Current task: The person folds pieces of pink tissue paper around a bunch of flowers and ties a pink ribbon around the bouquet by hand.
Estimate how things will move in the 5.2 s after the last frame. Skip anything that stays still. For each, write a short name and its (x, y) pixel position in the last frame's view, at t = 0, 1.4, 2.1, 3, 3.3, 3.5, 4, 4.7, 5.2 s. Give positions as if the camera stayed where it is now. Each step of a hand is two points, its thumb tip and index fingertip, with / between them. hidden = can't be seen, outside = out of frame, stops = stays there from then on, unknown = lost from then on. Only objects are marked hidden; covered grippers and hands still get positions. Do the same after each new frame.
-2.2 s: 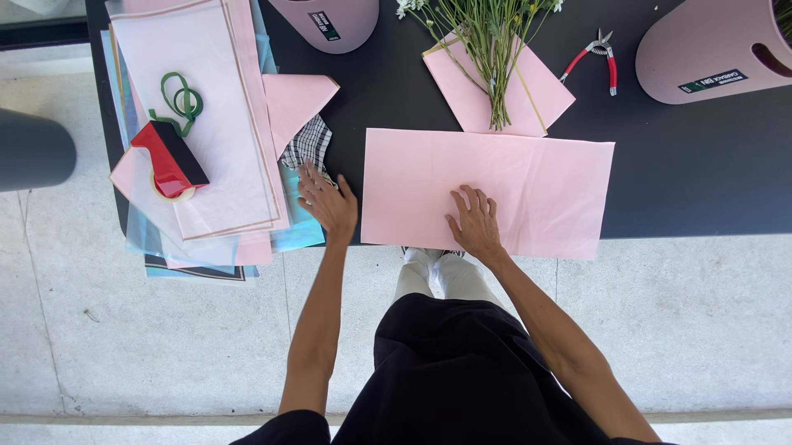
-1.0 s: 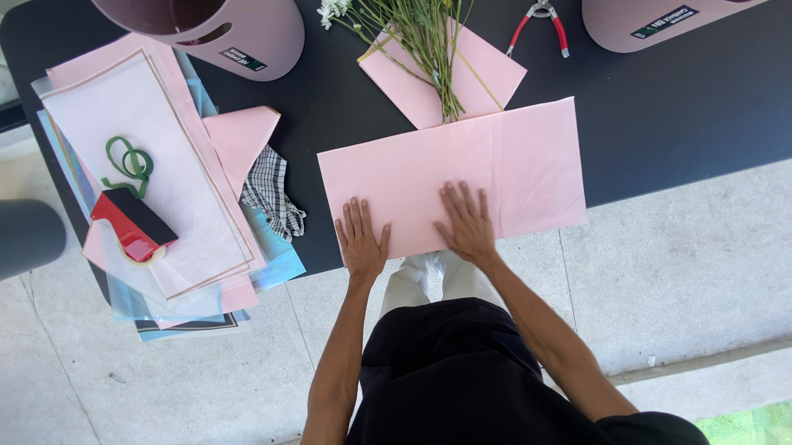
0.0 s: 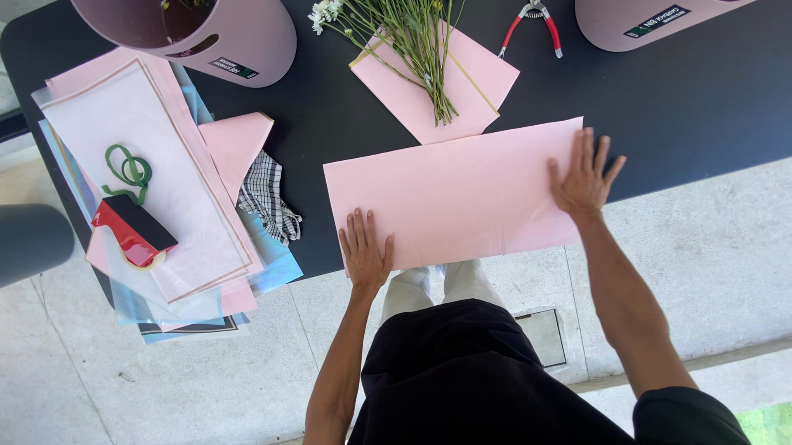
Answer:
pink gold-edged wrapping sheet: (455, 198) (457, 186) (454, 189) (436, 198) (432, 196) (430, 195) (428, 197) (442, 183) (449, 179)
left hand: (391, 237)/(371, 210) (402, 239)/(388, 208) (441, 255)/(439, 229) (455, 212)/(453, 201) (441, 218)/(430, 193) (450, 223)/(447, 193) (457, 233)/(455, 205) (487, 261)/(496, 234) (501, 253)/(509, 225)
right hand: (551, 159)/(578, 127) (471, 218)/(479, 183) (567, 215)/(585, 215) (490, 247)/(487, 229) (478, 245)/(471, 222) (472, 246)/(464, 221) (479, 240)/(469, 218) (499, 234)/(488, 210) (519, 215)/(539, 178)

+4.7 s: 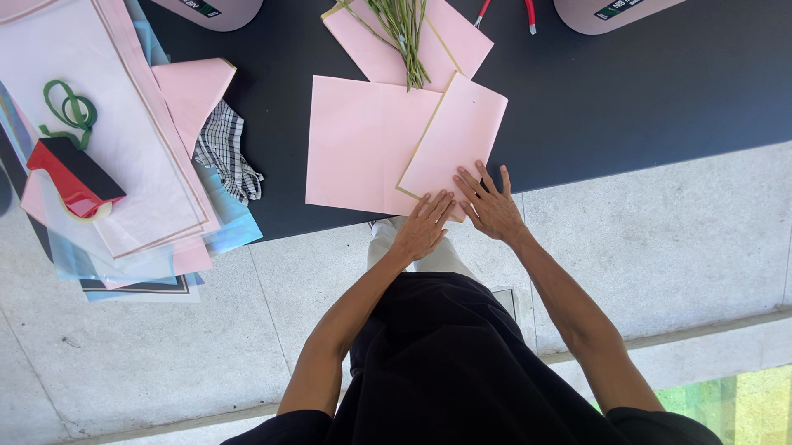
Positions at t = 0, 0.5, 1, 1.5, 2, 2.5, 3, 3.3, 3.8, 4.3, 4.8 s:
left hand: (447, 229)/(458, 203) (462, 222)/(471, 195) (468, 232)/(481, 207) (475, 214)/(481, 186) (480, 221)/(483, 190) (478, 227)/(480, 193) (475, 224)/(481, 190) (474, 223)/(481, 190) (474, 223)/(480, 189) (472, 228)/(482, 193) (465, 243)/(469, 214)
right hand: (460, 202)/(451, 177) (481, 184)/(503, 148) (479, 185)/(505, 146) (482, 167)/(513, 127) (482, 169)/(513, 128) (503, 131)/(555, 87) (480, 173)/(520, 106) (488, 135)/(542, 61) (495, 93)/(572, 32) (487, 155)/(493, 128) (481, 177)/(485, 149)

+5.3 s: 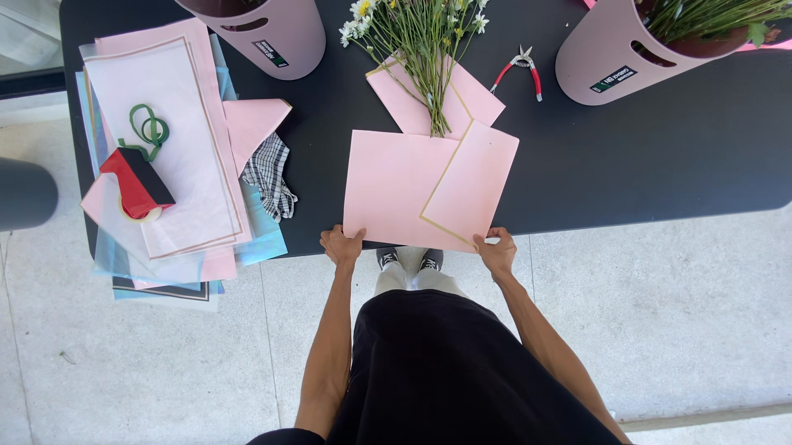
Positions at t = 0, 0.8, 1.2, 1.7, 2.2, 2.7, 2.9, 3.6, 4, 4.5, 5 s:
pink gold-edged wrapping sheet: (428, 189) (331, 207) (355, 180) (355, 181) (361, 185) (359, 183) (360, 184) (355, 184) (359, 181) (364, 194) (389, 185)
left hand: (367, 230)/(345, 229) (292, 254)/(283, 250) (375, 220)/(368, 209) (367, 238)/(353, 211) (335, 226)/(329, 202) (317, 198)/(306, 181) (306, 197)/(305, 179) (304, 204)/(305, 177) (310, 212)/(289, 191) (345, 217)/(334, 212) (369, 218)/(360, 196)
right hand: (474, 237)/(486, 232) (387, 232)/(391, 226) (404, 205)/(412, 206) (395, 219)/(390, 208) (376, 244)/(367, 234) (336, 223)/(322, 207) (325, 217)/(314, 198) (357, 272)/(355, 261) (388, 206)/(414, 179) (388, 215)/(399, 206) (410, 217)/(417, 202)

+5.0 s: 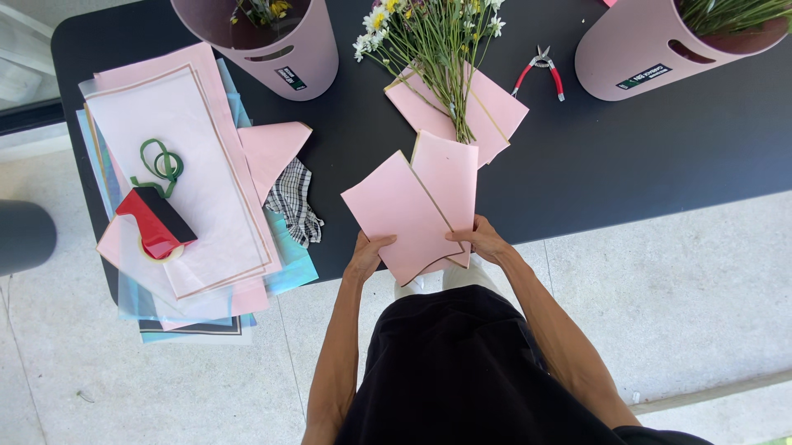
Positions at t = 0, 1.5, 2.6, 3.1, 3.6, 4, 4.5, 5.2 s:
pink gold-edged wrapping sheet: (416, 205) (541, 123) (533, 105) (490, 84) (486, 92) stops
bunch of daisies: (436, 47) (442, 31) (452, 8) (449, 15) (440, 34) (439, 35) (439, 41) (440, 42)
left hand: (397, 240)/(384, 218) (462, 129)/(439, 131) (477, 94)/(464, 102) (474, 98)/(461, 104) (467, 115)/(450, 119) (468, 118)/(437, 117) (460, 128)/(439, 123) (458, 136)/(441, 132)
right hand: (442, 237)/(446, 221) (538, 140)/(551, 140) (531, 120)/(544, 119) (487, 98)/(500, 100) (486, 115)/(500, 113) (490, 121)/(518, 108) (504, 124)/(509, 128) (503, 123)/(507, 129)

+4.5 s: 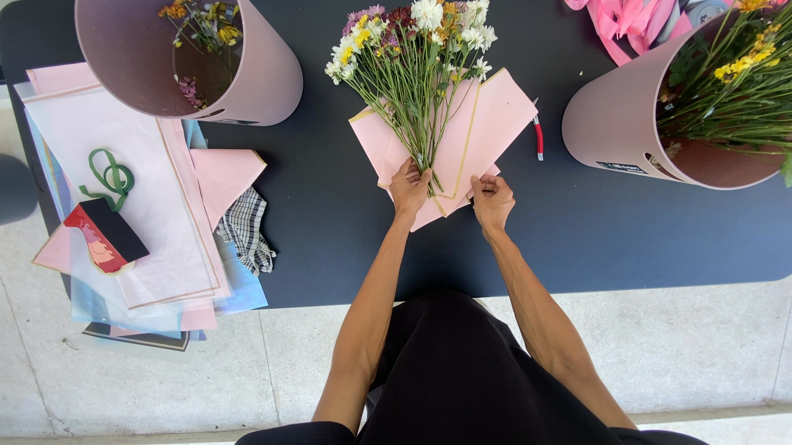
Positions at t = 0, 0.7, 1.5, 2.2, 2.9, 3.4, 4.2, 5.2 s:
bundle of pink, grey and black ribbons: (631, 19) (631, 19) (631, 19) (631, 19) (631, 19) (631, 19) (631, 19) outside
left hand: (430, 171)/(411, 158) (428, 177)/(413, 166) (400, 187)/(386, 185) (405, 219)/(405, 222) (367, 176)/(364, 136) (368, 154)/(360, 124) (362, 155)/(352, 123) (402, 218)/(371, 201)
right hand: (475, 176)/(481, 179) (471, 180)/(476, 184) (485, 176)/(492, 181) (472, 183)/(476, 188) (376, 227)/(377, 199) (376, 222)/(381, 192) (397, 260)/(412, 241) outside

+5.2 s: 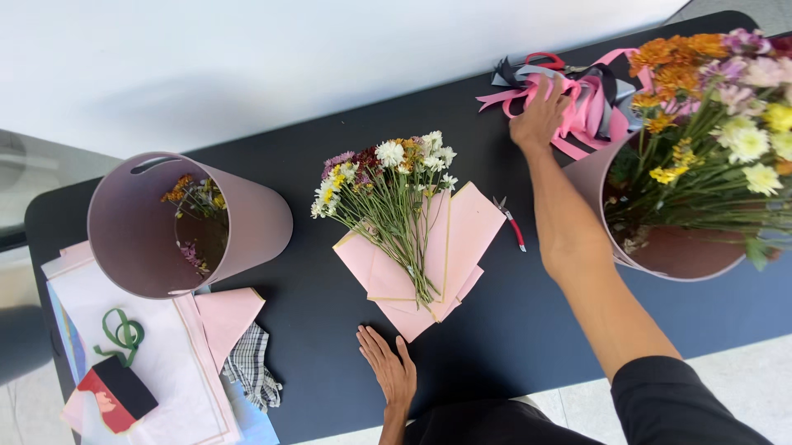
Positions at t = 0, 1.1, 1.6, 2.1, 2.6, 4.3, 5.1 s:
bundle of pink, grey and black ribbons: (572, 99) (546, 127) (507, 142) (496, 128) (409, 98) (202, 294) (635, 104)
grey ribbon spool: (605, 130) (605, 130) (605, 130) (549, 116) (569, 122) (599, 123) (599, 123)
left hand: (398, 339)/(366, 326) (466, 190)/(460, 168) (491, 166)/(489, 149) (480, 151)/(481, 137) (406, 105)/(402, 94) outside outside
right hand: (523, 119)/(542, 75) (524, 143)/(535, 119) (490, 157)/(489, 140) (531, 120)/(561, 113) (568, 119)/(578, 134) (525, 156)/(535, 150) (505, 322)/(503, 317)

